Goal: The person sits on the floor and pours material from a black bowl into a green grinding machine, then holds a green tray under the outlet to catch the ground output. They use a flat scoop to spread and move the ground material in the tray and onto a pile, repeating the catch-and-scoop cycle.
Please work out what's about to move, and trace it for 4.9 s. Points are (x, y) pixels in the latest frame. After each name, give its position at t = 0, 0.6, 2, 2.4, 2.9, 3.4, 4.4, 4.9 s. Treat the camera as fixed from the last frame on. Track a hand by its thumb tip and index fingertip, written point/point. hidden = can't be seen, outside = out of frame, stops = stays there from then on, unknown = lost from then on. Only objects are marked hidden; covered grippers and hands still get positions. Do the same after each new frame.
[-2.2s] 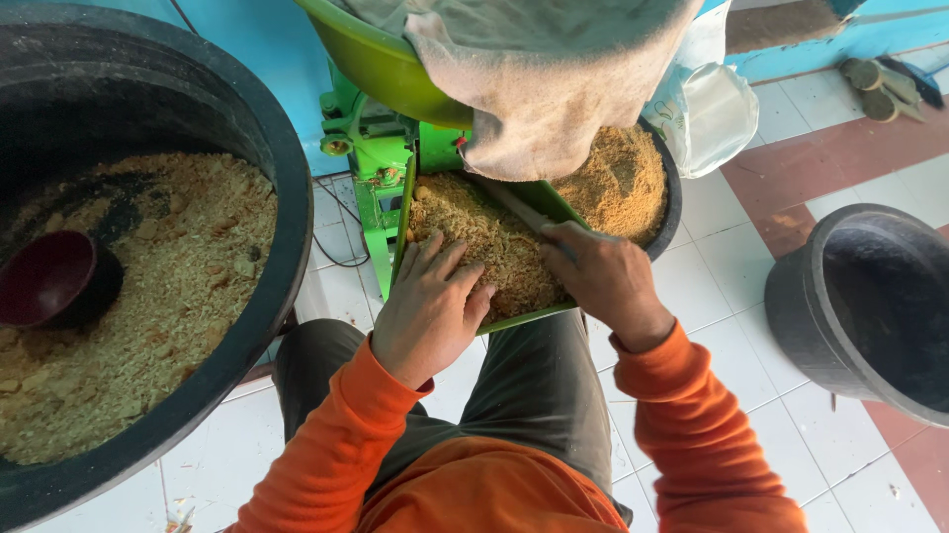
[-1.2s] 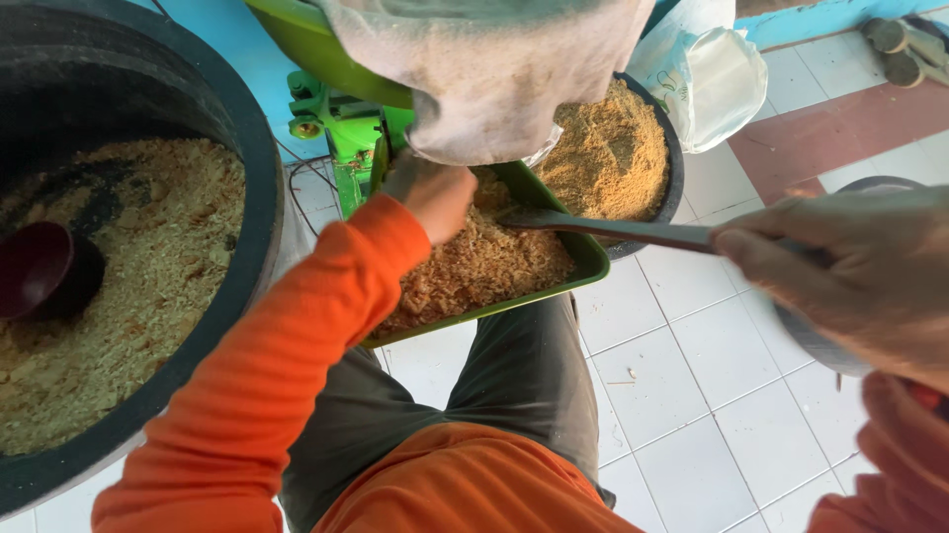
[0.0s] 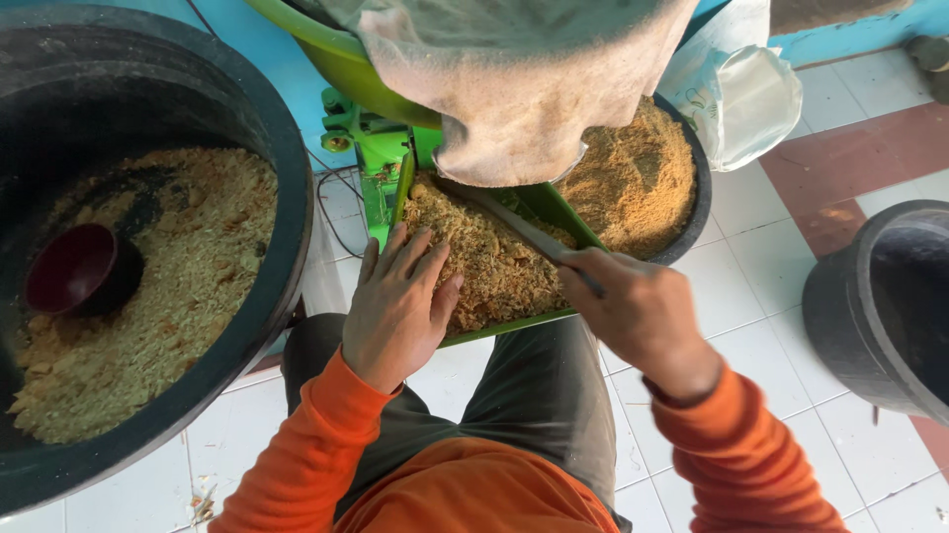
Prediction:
long wooden spatula: (522, 228) (561, 237) (525, 237) (513, 238) (519, 223) (554, 234) (520, 210) (697, 252)
right hand: (569, 278)/(573, 267) (625, 294)/(628, 279) (565, 283)/(565, 261) (565, 277)/(565, 260) (550, 264)/(552, 248) (628, 296)/(628, 279) (543, 240)/(548, 226) (795, 258)/(771, 245)

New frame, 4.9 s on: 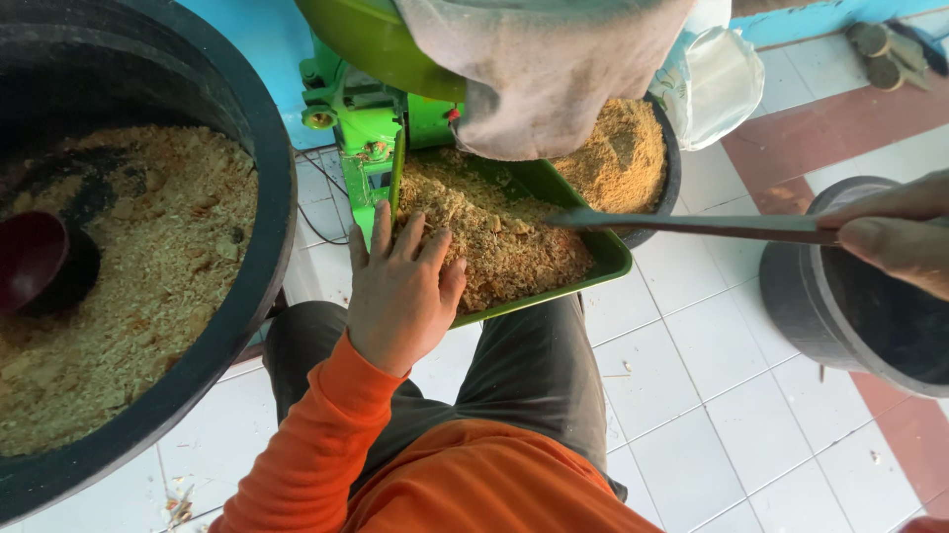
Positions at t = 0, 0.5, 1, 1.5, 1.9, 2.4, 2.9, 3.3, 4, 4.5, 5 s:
long wooden spatula: (697, 225) (598, 223) (535, 200) (524, 195) (636, 246) (538, 208) (556, 197) (522, 200) (636, 236) (521, 198) (519, 204)
right hand: (791, 228)/(767, 217) (656, 275)/(662, 254) (560, 243)/(567, 227) (544, 229)/(548, 216) (714, 273)/(708, 253) (573, 256)/(576, 240) (602, 247)/(599, 233) (570, 252)/(567, 233) (728, 259)/(716, 252) (538, 234)/(541, 219) (567, 250)/(564, 231)

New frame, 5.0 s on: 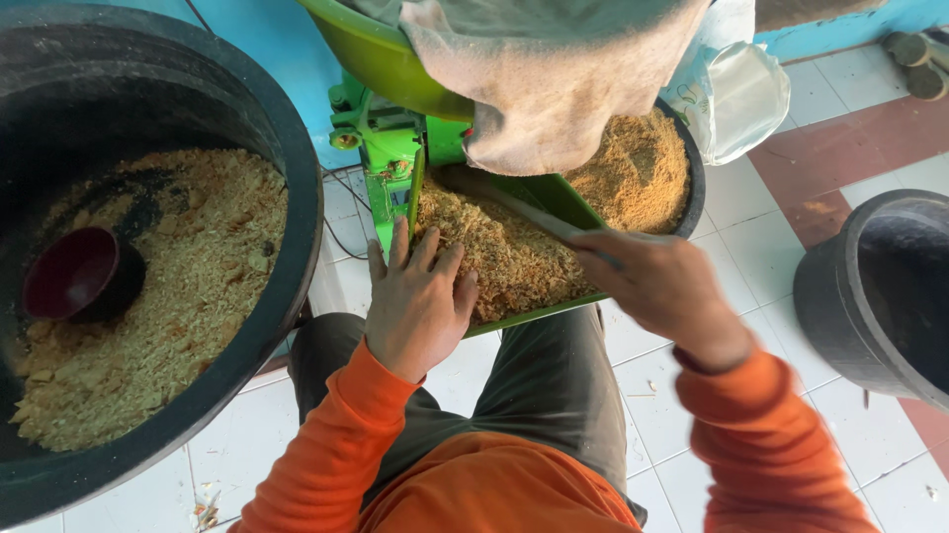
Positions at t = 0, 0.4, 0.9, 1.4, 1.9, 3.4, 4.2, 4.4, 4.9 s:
long wooden spatula: (534, 216) (589, 236) (548, 203) (746, 267) (725, 281) (668, 271) (579, 230) (577, 237) (618, 252)
left hand: (469, 279)/(455, 248) (470, 279)/(458, 247) (470, 278)/(457, 246) (533, 250)/(518, 249) (537, 234)/(542, 234) (485, 166)/(487, 137) (498, 275)/(471, 215) (505, 279)/(474, 222) (508, 285)/(477, 229)
right hand: (581, 261)/(578, 242) (653, 289)/(648, 265) (577, 236)/(577, 218) (794, 272)/(795, 269) (799, 303)/(798, 298) (718, 339)/(768, 311) (618, 271)/(656, 269) (613, 268)/(641, 270) (708, 306)/(722, 291)

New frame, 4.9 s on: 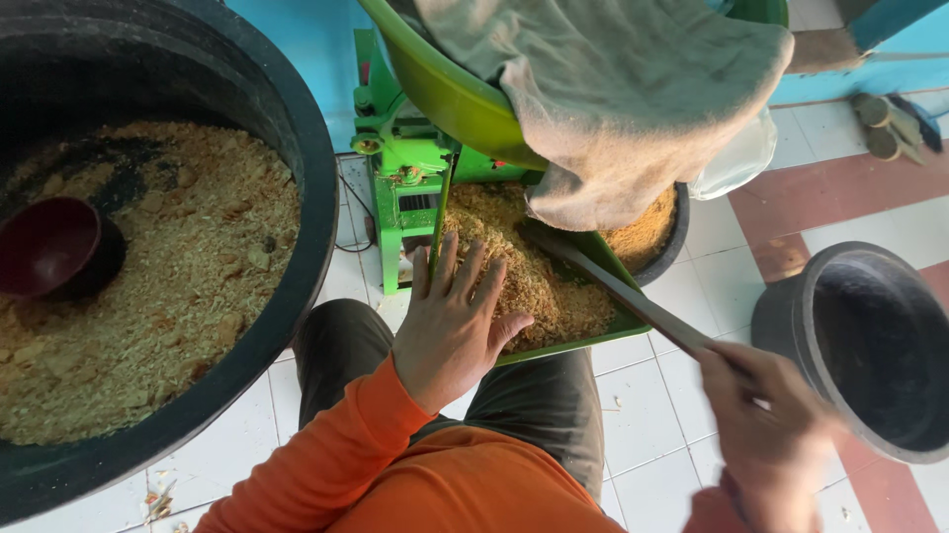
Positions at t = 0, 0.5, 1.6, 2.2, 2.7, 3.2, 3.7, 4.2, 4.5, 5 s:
long wooden spatula: (630, 298) (553, 242) (717, 334) (575, 263) (561, 258) (574, 253) (717, 305) (765, 329) (757, 357) (675, 319)
left hand: (526, 320)/(497, 260) (526, 318)/(488, 269) (515, 321)/(501, 283) (507, 314)/(493, 279) (508, 315)/(491, 279) (506, 313)/(492, 278) (555, 334)/(573, 338) (573, 344)/(607, 339) (524, 216)/(561, 188) (498, 297)/(476, 262)
right hand: (712, 361)/(726, 349) (569, 284)/(580, 263) (787, 382)/(786, 361) (610, 320)/(618, 306) (602, 316)/(604, 293) (600, 290)/(601, 266) (823, 368)/(807, 334) (820, 418)/(806, 387) (812, 437)/(801, 407) (711, 355)/(714, 337)

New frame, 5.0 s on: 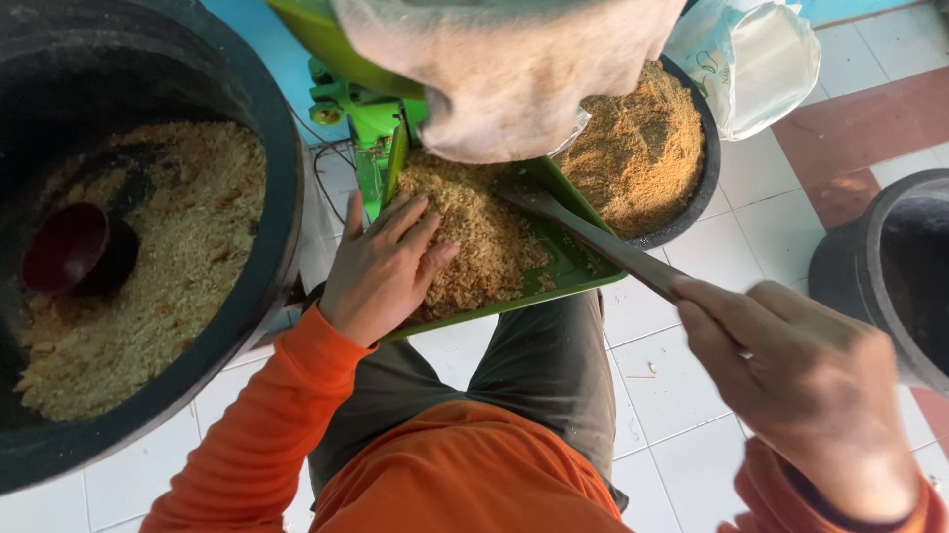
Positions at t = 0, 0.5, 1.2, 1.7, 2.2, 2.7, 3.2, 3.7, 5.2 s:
long wooden spatula: (615, 250) (513, 210) (510, 205) (523, 206) (513, 212) (517, 220) (501, 202) (524, 202) (527, 216)
left hand: (451, 250)/(432, 218) (458, 257)/(432, 217) (460, 260)/(434, 218) (460, 259)/(433, 222) (458, 260)/(433, 223) (461, 262)/(433, 220) (459, 264)/(432, 224) (459, 265)/(435, 219) (430, 257)/(417, 233)
right hand: (658, 287)/(661, 266) (562, 264)/(561, 242) (562, 251)/(561, 227) (574, 271)/(576, 252) (584, 262)/(581, 243) (572, 268)/(573, 247) (546, 249)/(547, 224) (568, 257)/(571, 232) (568, 271)/(567, 244)

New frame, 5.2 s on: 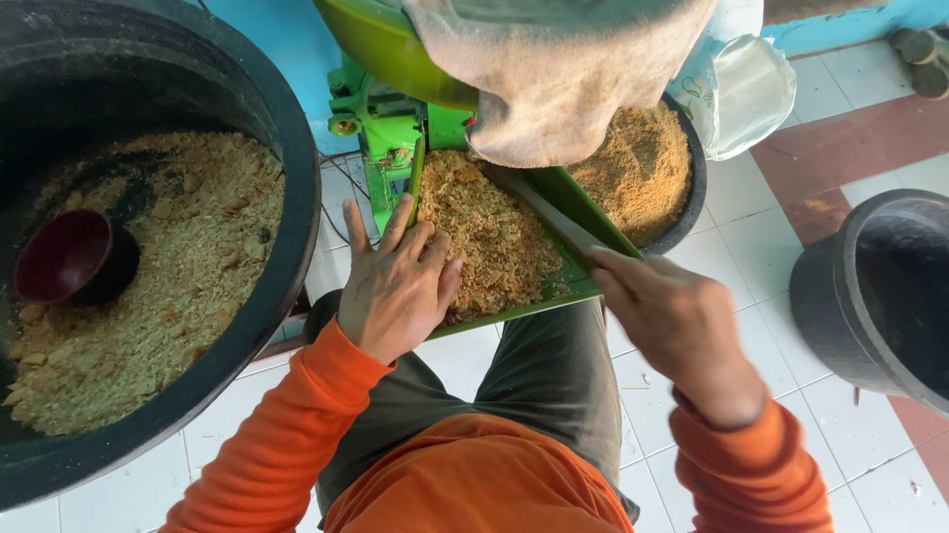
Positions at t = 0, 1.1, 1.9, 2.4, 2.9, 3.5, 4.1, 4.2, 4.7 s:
long wooden spatula: (560, 222) (630, 234) (565, 202) (639, 261) (538, 201) (566, 212) (610, 252) (567, 225) (594, 227)
right hand: (601, 274)/(598, 249) (710, 293)/(709, 269) (604, 238)/(606, 216) (712, 315)/(712, 287) (566, 248)/(569, 226) (606, 241)/(610, 228) (685, 311)/(691, 290) (600, 271)/(606, 252) (669, 270)/(674, 258)

